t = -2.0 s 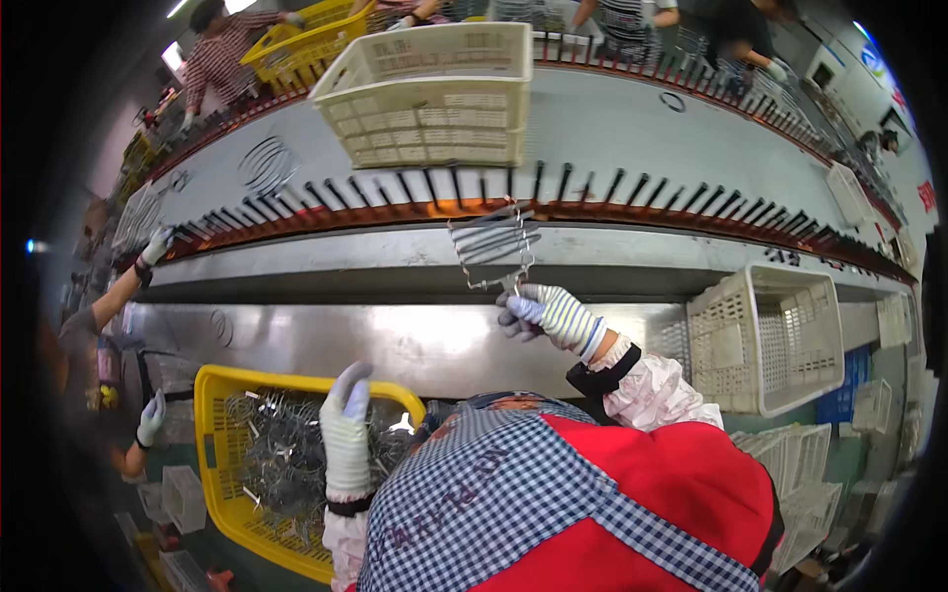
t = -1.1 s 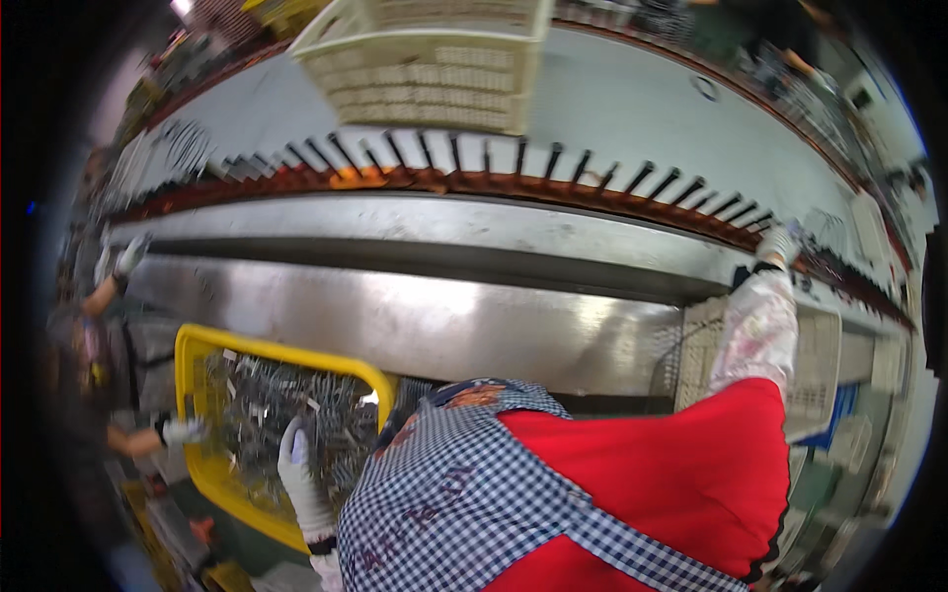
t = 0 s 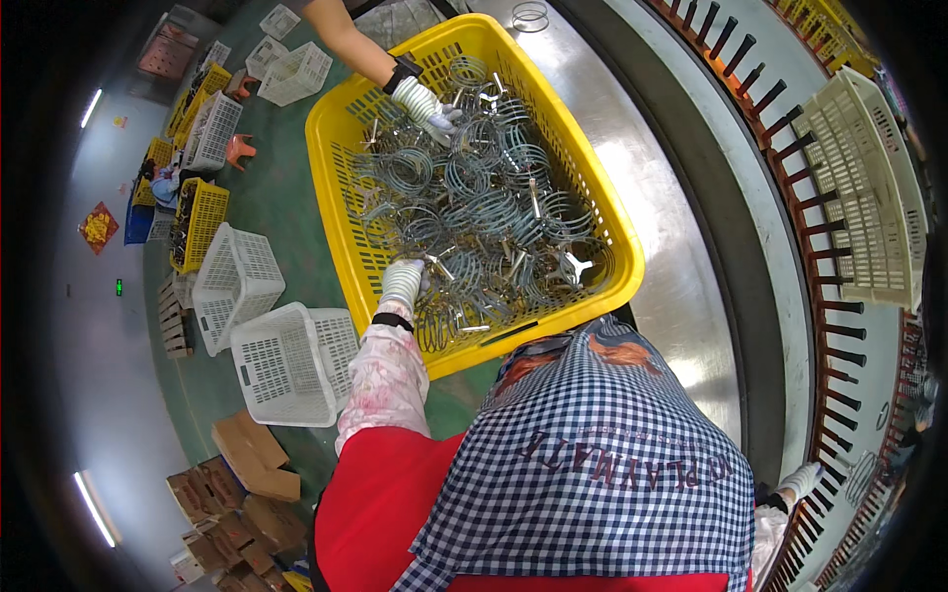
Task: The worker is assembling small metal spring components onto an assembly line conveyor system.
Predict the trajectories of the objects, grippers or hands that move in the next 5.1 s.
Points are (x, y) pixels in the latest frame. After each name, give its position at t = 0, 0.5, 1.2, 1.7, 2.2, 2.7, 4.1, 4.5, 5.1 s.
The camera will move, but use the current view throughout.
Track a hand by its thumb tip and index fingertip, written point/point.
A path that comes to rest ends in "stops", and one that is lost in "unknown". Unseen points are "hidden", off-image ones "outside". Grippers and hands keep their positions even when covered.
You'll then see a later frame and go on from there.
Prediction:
metal wire coil holder with stem: (456, 275) (445, 283) (605, 196) (713, 206) (725, 207) (676, 212) (881, 397) hidden hidden
left hand: (426, 255)/(428, 259) (435, 279)/(431, 288) (603, 286)/(602, 299) (679, 306)/(675, 316) (692, 303)/(688, 314) (665, 314)/(665, 325) (688, 244)/(683, 226) (668, 217)/(665, 205) (658, 222)/(653, 213)
right hand: (816, 467)/(821, 468) (787, 436)/(792, 432) (727, 286)/(725, 266) (747, 254)/(757, 245) (753, 260)/(757, 250) (692, 335)/(692, 317) (846, 361)/(851, 354) (865, 490)/(865, 491) (831, 543)/(836, 548)

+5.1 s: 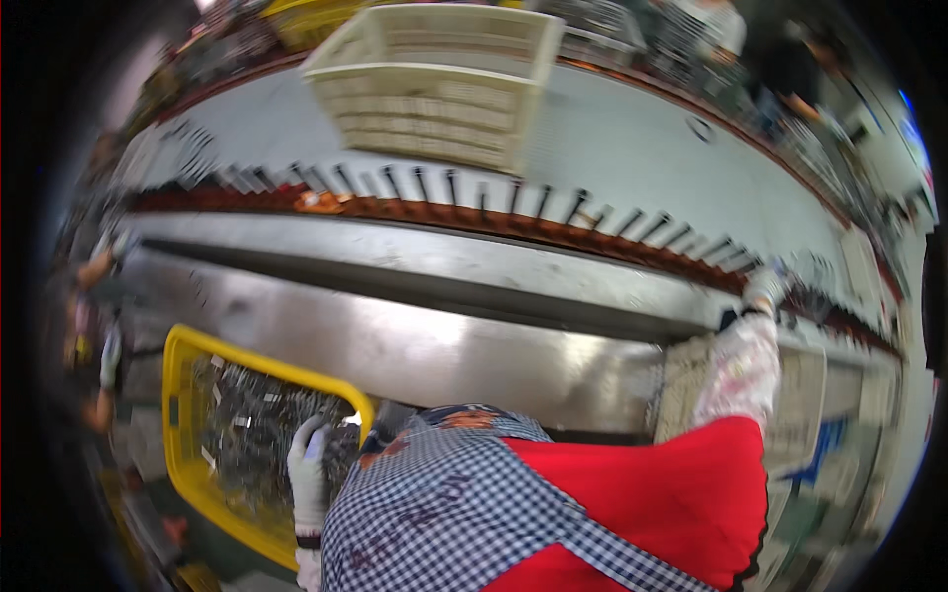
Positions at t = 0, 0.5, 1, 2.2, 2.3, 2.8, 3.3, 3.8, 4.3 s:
metal wire coil holder with stem: (807, 278) hidden hidden (485, 149) stops
metal wire coil holder with stem: hidden hidden hidden (238, 560) (238, 560) outside (230, 584) (280, 479) (387, 289)
left hand: (317, 433)/(317, 421) (333, 504)/(333, 489) (302, 547)/(300, 534) (268, 578)/(270, 577) (262, 581)/(263, 580) outside (226, 588)/(218, 582) (265, 478)/(269, 466) (312, 440)/(322, 424)
right hand: (765, 277)/(773, 270) (631, 254)/(634, 243) (641, 231)/(645, 225) (627, 240)/(631, 231) (607, 256)/(611, 243) (580, 275)/(576, 262) (537, 300)/(532, 284) (354, 430)/(328, 404) (446, 322)/(439, 309)

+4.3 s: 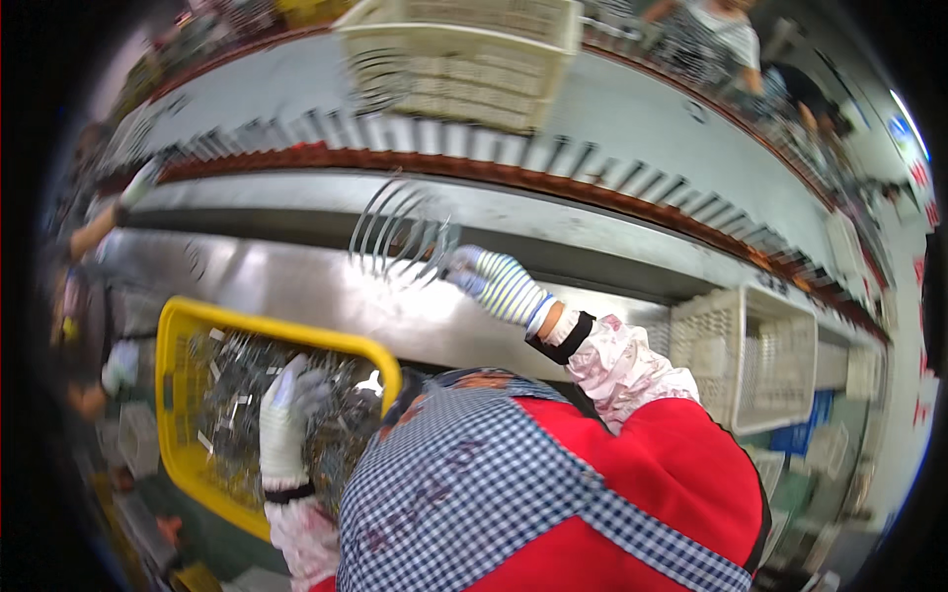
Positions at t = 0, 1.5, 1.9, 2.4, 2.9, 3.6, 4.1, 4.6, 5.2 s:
metal wire coil holder with stem: (400, 232) hidden (789, 303) (683, 277) (370, 235) stops
metal wire coil holder with stem: hidden hidden hidden (212, 457) (212, 457) (192, 507) (170, 440) (329, 349) (788, 340)
left hand: (288, 371)/(303, 359) (257, 439)/(269, 423) (213, 478)/(216, 466) (226, 489)/(224, 486) (190, 533)/(178, 532) (172, 523)/(160, 512) (155, 460)/(149, 445) (308, 356)/(321, 339) (364, 323)/(360, 313)
right hand: (452, 278)/(448, 265) (775, 312)/(785, 307) (763, 283)/(774, 280) (652, 304)/(660, 296) (616, 300)/(619, 285) (603, 308)/(603, 294) (403, 332)/(396, 305) (413, 362)/(410, 340) (760, 305)/(754, 301)

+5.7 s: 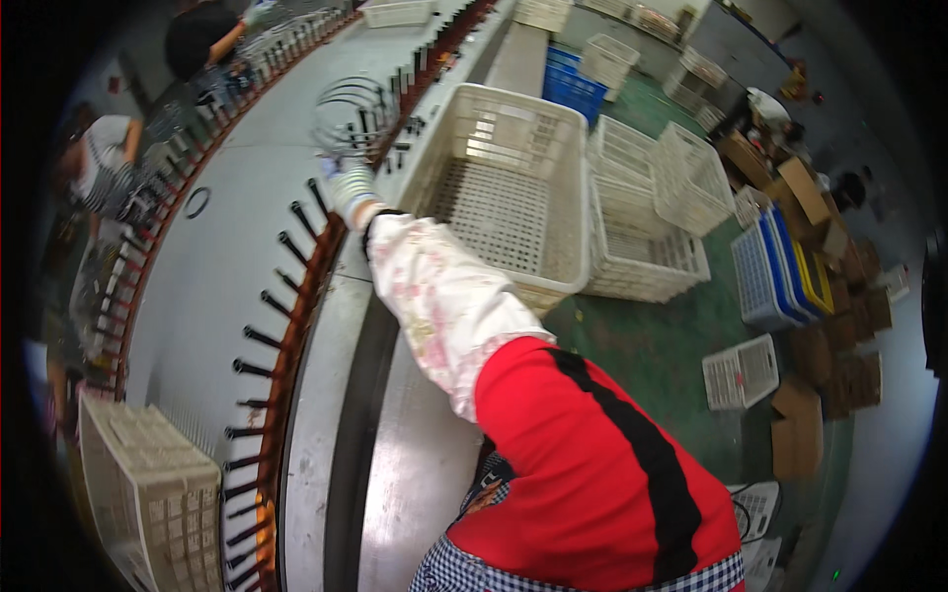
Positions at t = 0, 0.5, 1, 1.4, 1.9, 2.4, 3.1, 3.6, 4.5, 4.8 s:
metal wire coil holder with stem: (353, 115) (296, 149) (258, 204) (214, 258) (202, 382) hidden hidden hidden hidden hidden
left hand: (408, 562)/(387, 556) (415, 537)/(401, 530) (414, 565)/(405, 563) outside outside outside outside outside outside outside
right hand: (318, 163)/(321, 145) (296, 196)/(293, 195) (257, 277)/(250, 272) (224, 333)/(228, 333) (258, 438)/(265, 409) outside outside unknown

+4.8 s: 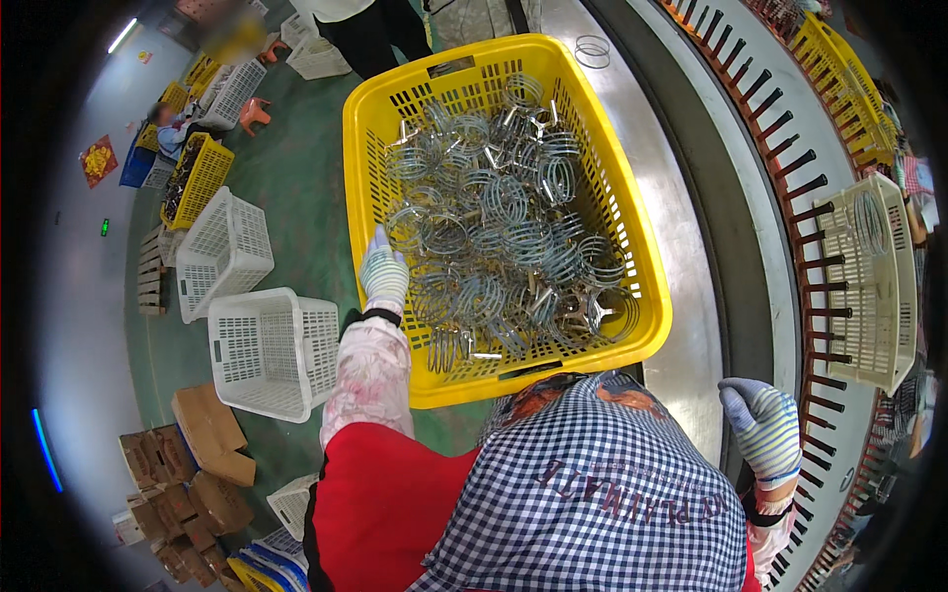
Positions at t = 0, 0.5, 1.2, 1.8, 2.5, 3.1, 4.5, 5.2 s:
metal wire coil holder with stem: (441, 237) (441, 237) (441, 237) (450, 172) (641, 257) (701, 213) (716, 192) (728, 212)
left hand: (400, 255)/(380, 228) (419, 209)/(413, 191) (405, 213)/(397, 190) (440, 195)/(442, 179) (651, 262)/(654, 263) (698, 235)/(695, 222) (726, 226)/(730, 208) (715, 246)/(712, 223)
right hand: (729, 396)/(731, 390) (718, 404)/(720, 404) (717, 410)/(717, 405) (727, 383)/(731, 362) (703, 302)/(710, 284) (695, 284)/(689, 285) (723, 289)/(702, 280) (770, 315)/(719, 303)

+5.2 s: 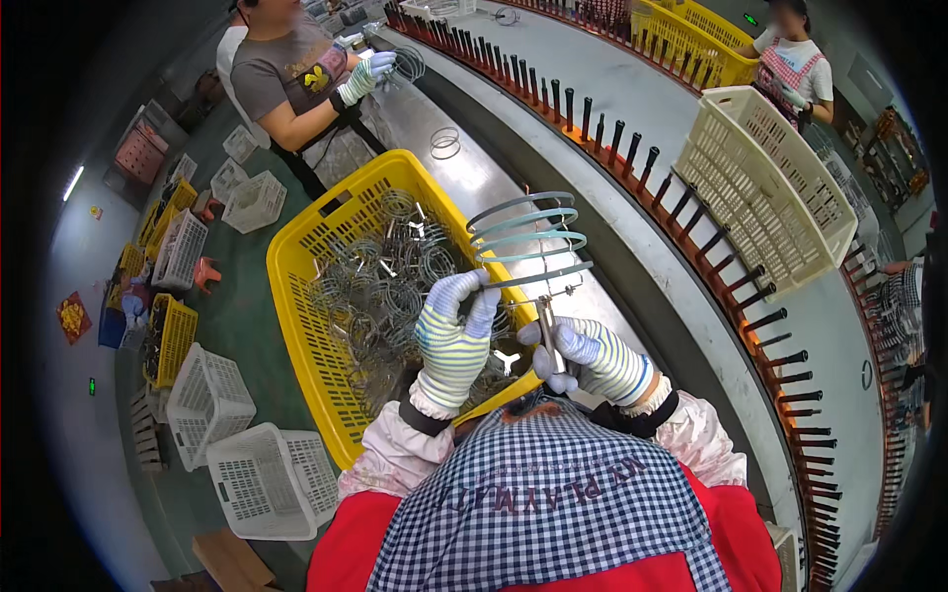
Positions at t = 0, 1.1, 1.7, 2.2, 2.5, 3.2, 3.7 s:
metal wire coil holder with stem: (529, 244) (550, 249) (542, 250) (540, 246) (535, 246) (537, 248) (529, 268)
left hand: (496, 293)/(483, 277) (525, 286)/(521, 266) (511, 279)/(505, 265) (506, 280)/(500, 265) (505, 283)/(496, 267) (474, 274)/(471, 257) (530, 290)/(521, 279)
right hand: (567, 324)/(526, 337) (575, 322)/(545, 325) (562, 326)/(538, 329) (559, 323)/(537, 319) (556, 325)/(534, 323) (557, 324)/(552, 316) (555, 333)/(558, 317)

